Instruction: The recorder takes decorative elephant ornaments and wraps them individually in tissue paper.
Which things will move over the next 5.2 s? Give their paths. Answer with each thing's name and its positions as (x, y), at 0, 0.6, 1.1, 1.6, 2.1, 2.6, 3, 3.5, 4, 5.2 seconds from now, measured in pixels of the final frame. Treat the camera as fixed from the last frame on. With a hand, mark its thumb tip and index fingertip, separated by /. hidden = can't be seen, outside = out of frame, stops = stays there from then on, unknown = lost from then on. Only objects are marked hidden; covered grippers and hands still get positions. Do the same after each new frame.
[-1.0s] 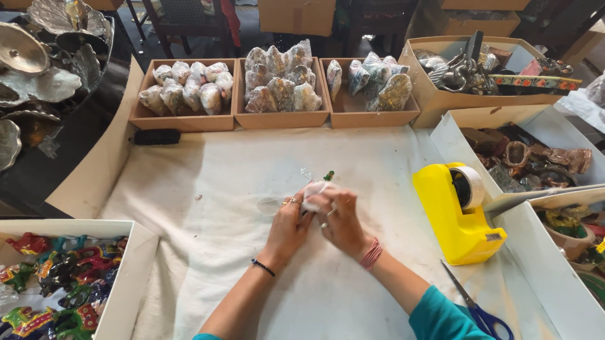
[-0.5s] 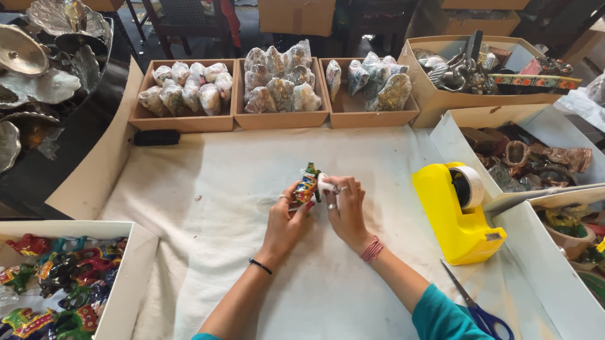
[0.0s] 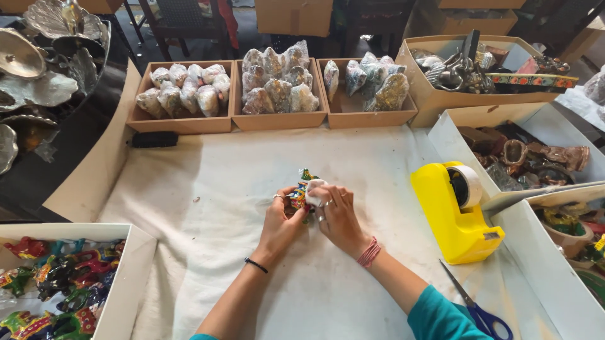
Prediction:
green painted camel figurine: (302, 194) (299, 192) (297, 192) (304, 204) (296, 201) (285, 190) (286, 189) (296, 192) (312, 198) (299, 192)
small white wiping cloth: (316, 190) (319, 193) (317, 192) (331, 185) (316, 195) (306, 205) (303, 209) (318, 198) (335, 196) (311, 176)
left hand: (305, 207)/(298, 188) (290, 196)/(292, 188) (282, 190)/(290, 186) (295, 196)/(298, 189) (294, 197)/(290, 182) (285, 192)/(280, 185) (280, 191)/(277, 183) (289, 194)/(285, 184) (300, 202)/(297, 180) (300, 198)/(296, 191)
right hand: (322, 203)/(315, 188) (325, 191)/(324, 181) (319, 199)/(318, 189) (338, 183)/(331, 185) (315, 199)/(318, 190) (315, 203)/(315, 192) (305, 213)/(308, 200) (319, 194)/(315, 187) (328, 190)/(317, 197) (324, 193)/(322, 178)

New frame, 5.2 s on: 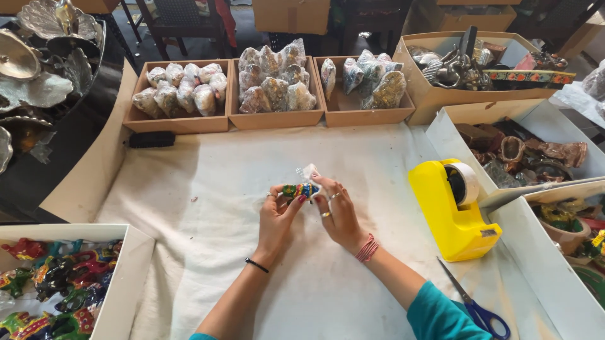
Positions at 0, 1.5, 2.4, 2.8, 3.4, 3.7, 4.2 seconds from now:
small white wiping cloth: (310, 175) (309, 176) (313, 180) (326, 188) (327, 181) (376, 159) (385, 170)
left hand: (300, 197)/(295, 190) (300, 199)/(300, 195) (287, 191)/(290, 192) (283, 190)/(285, 189) (283, 190)/(286, 188) (290, 191)/(290, 190) (291, 192)/(290, 187)
right hand: (324, 192)/(321, 177) (317, 199)/(309, 181) (315, 197)/(313, 178) (324, 186)/(321, 191) (331, 180)/(326, 185) (370, 170)/(374, 155) (313, 204)/(320, 177)

